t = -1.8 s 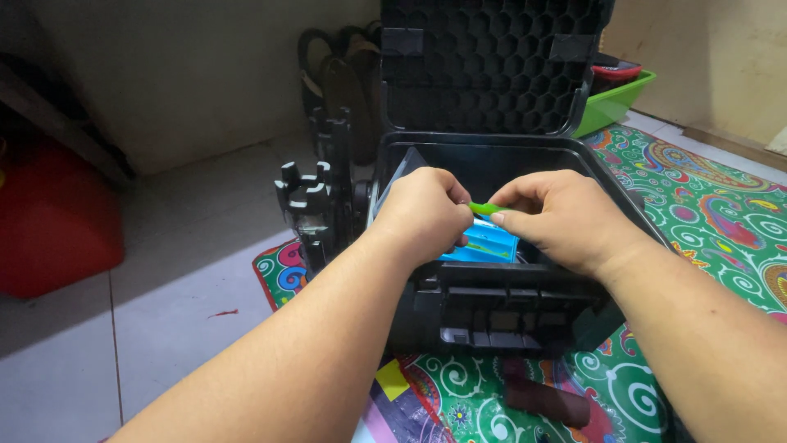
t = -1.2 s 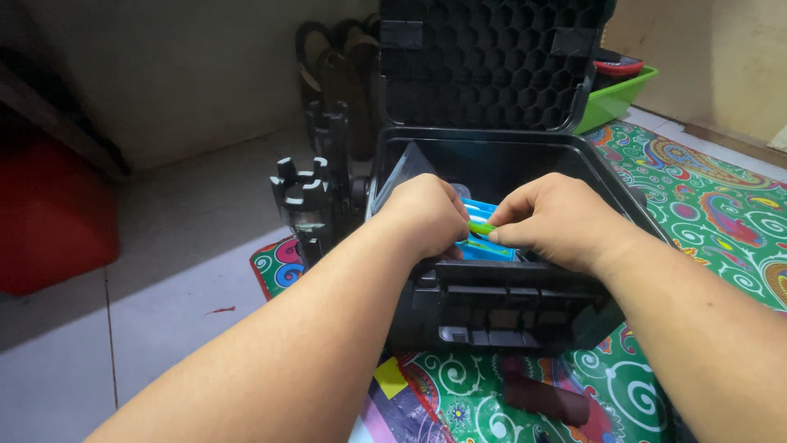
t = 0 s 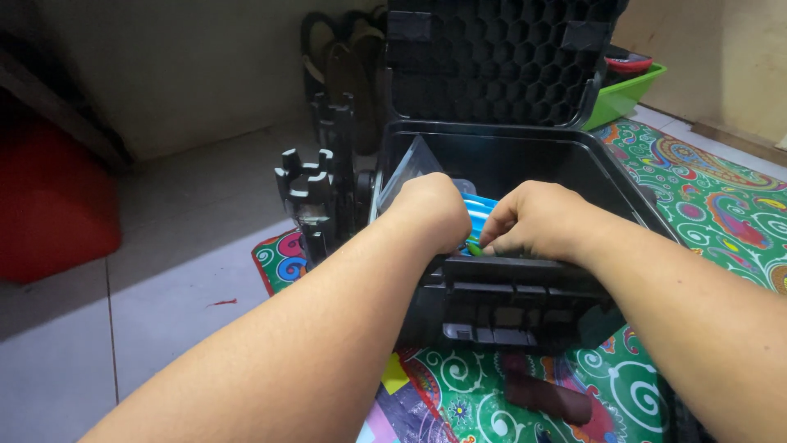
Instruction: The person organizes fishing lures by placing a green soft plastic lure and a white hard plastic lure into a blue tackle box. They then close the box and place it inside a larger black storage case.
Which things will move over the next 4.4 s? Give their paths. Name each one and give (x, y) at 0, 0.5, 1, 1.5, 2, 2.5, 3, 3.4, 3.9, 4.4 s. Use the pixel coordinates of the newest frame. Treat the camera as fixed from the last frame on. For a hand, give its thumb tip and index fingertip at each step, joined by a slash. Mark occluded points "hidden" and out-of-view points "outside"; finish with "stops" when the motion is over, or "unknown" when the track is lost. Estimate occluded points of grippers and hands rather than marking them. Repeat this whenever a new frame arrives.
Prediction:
left hand: (460, 227)/(446, 219) (466, 228)/(444, 209) (454, 221)/(442, 216) (458, 228)/(445, 214) (461, 235)/(452, 215) (447, 228)/(436, 215) (445, 209)/(439, 204) (448, 202)/(460, 205) (509, 286)/(439, 282) (513, 286)/(437, 286)
right hand: (493, 249)/(484, 244) (495, 247)/(469, 243) (492, 251)/(485, 251) (495, 258)/(486, 255) (492, 254)/(483, 248) (495, 264)/(490, 257) (496, 254)/(479, 256) (489, 251)/(467, 243) (491, 257)/(493, 258) (482, 260)/(483, 260)

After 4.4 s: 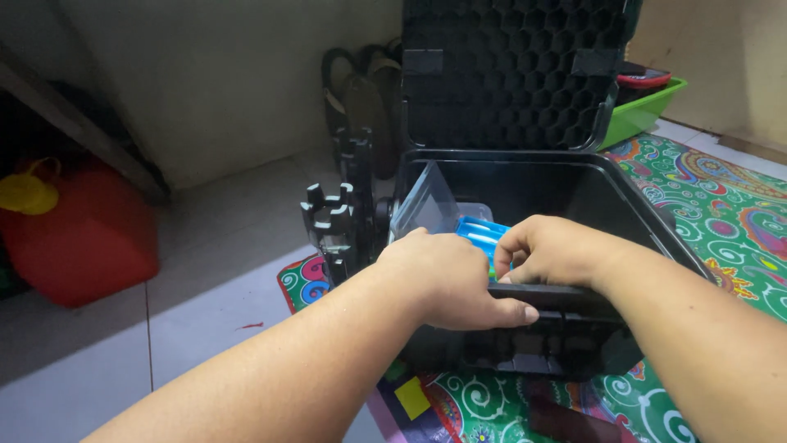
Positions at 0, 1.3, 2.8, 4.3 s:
left hand: (535, 314)/(460, 313) (536, 318)/(468, 305) (534, 290)/(479, 236) (531, 291)/(473, 238)
right hand: (505, 285)/(506, 285) (528, 277)/(510, 287) (526, 261)/(504, 255) (506, 279)/(491, 285)

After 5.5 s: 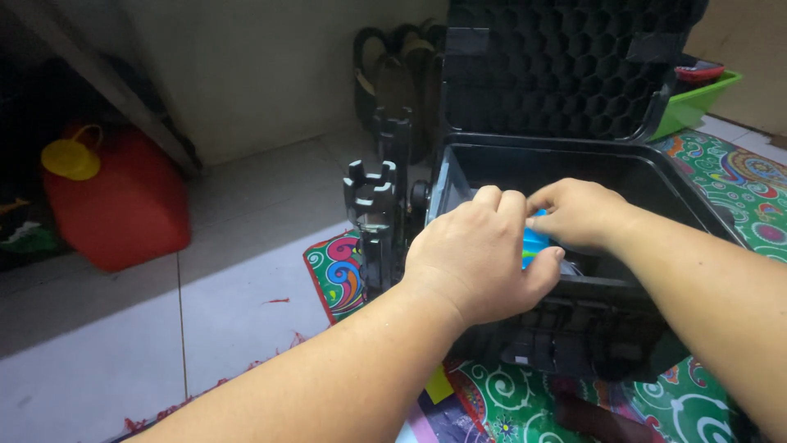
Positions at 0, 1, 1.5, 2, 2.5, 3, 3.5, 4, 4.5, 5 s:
white hard plastic lure: hidden hidden hidden hidden (602, 218) (582, 231) (587, 236) (590, 230) (591, 235) (598, 231)
left hand: (552, 249)/(512, 220) (552, 250)/(511, 217) (548, 248)/(512, 219) (548, 252)/(517, 213) (534, 239)/(515, 217) (551, 224)/(539, 227) (572, 230)/(531, 261) (571, 242)/(557, 231) (567, 241)/(560, 234) (570, 244)/(567, 224)
right hand: (534, 227)/(531, 222) (531, 228)/(525, 219) (528, 240)/(515, 226) (517, 237)/(519, 229) (629, 223)/(626, 221) (606, 249)/(607, 244) (600, 244)/(598, 245) (603, 241)/(609, 232) (608, 253)/(606, 215) (612, 250)/(612, 203)

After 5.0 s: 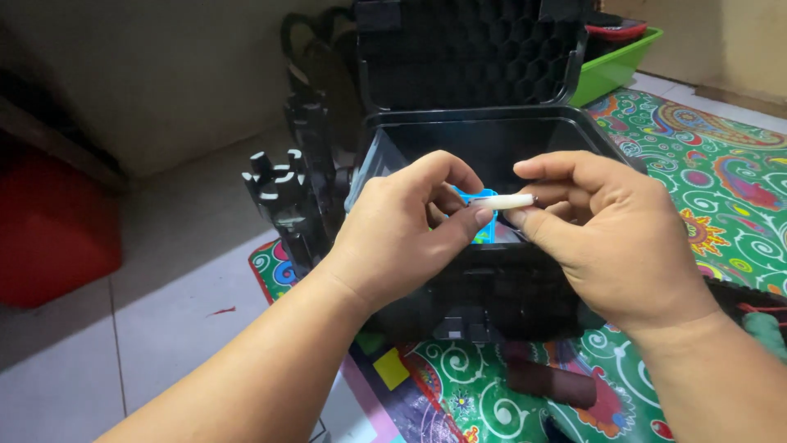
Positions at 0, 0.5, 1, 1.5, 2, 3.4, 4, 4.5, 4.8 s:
white hard plastic lure: (505, 202) (511, 181) (519, 182) (517, 179) (502, 193) stops
left hand: (478, 219)/(474, 199) (494, 204)/(482, 200) (471, 191)/(473, 198) (434, 165)/(449, 155) (490, 209)/(486, 211) (494, 222)/(490, 208) (501, 219)/(492, 207) stops
right hand: (522, 220)/(518, 172) (517, 210)/(510, 171) (530, 197)/(520, 185) (530, 199)/(517, 190) (514, 207)/(504, 205) (512, 219)/(506, 205) stops

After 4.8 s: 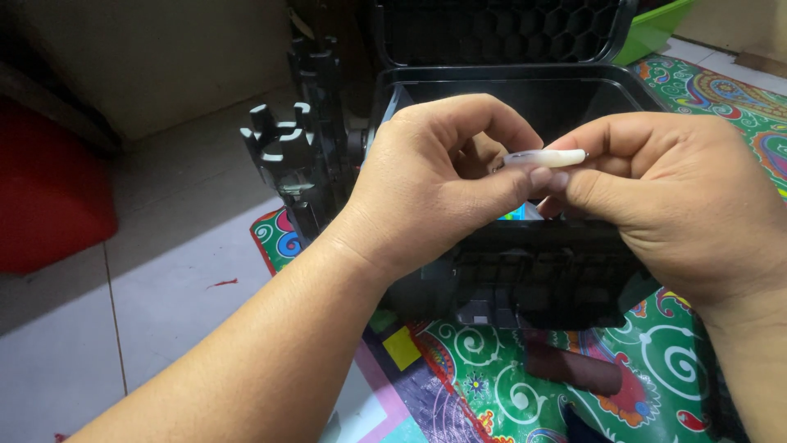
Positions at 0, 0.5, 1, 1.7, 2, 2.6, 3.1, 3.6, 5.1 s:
left hand: (551, 179)/(534, 167) (545, 178)/(529, 164) (546, 174)/(529, 168) (542, 174)/(524, 159) (535, 166)/(522, 155) (543, 174)/(524, 144) (539, 174)/(522, 160) (536, 170)/(520, 164) (541, 182)/(521, 156)

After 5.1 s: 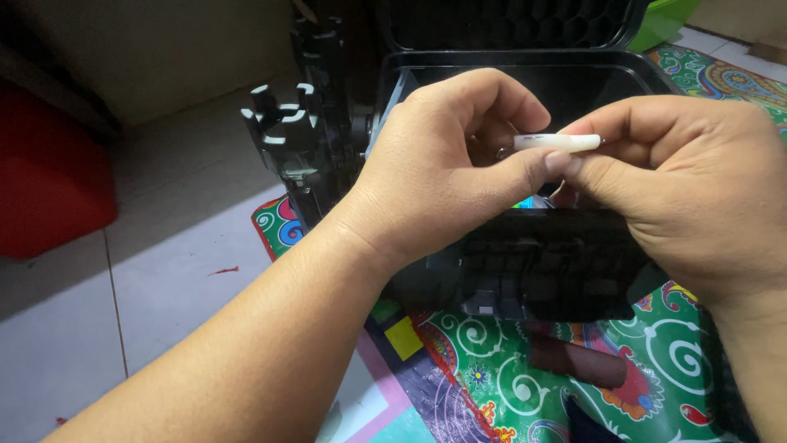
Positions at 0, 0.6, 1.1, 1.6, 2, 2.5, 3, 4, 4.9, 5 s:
white hard plastic lure: (557, 143) (564, 141) (556, 126) (562, 122) (548, 135) (546, 135) (551, 136) (545, 137) (566, 116) (568, 114)
left hand: (561, 164)/(539, 137) (543, 146)/(550, 119) (546, 154)/(544, 131) (556, 147)/(547, 130) (550, 151)/(551, 145) (554, 155)/(549, 142) (549, 150)/(543, 152) (542, 150)/(537, 154) (524, 120)/(523, 112) (514, 107)/(507, 121)
right hand: (559, 166)/(554, 147) (573, 163)/(555, 145) (573, 154)/(559, 125) (579, 152)/(557, 136) (563, 169)/(547, 163) (557, 159)/(552, 163) (565, 161)/(552, 156) (556, 167)/(545, 155) (588, 137)/(574, 120) (594, 134)/(582, 116)

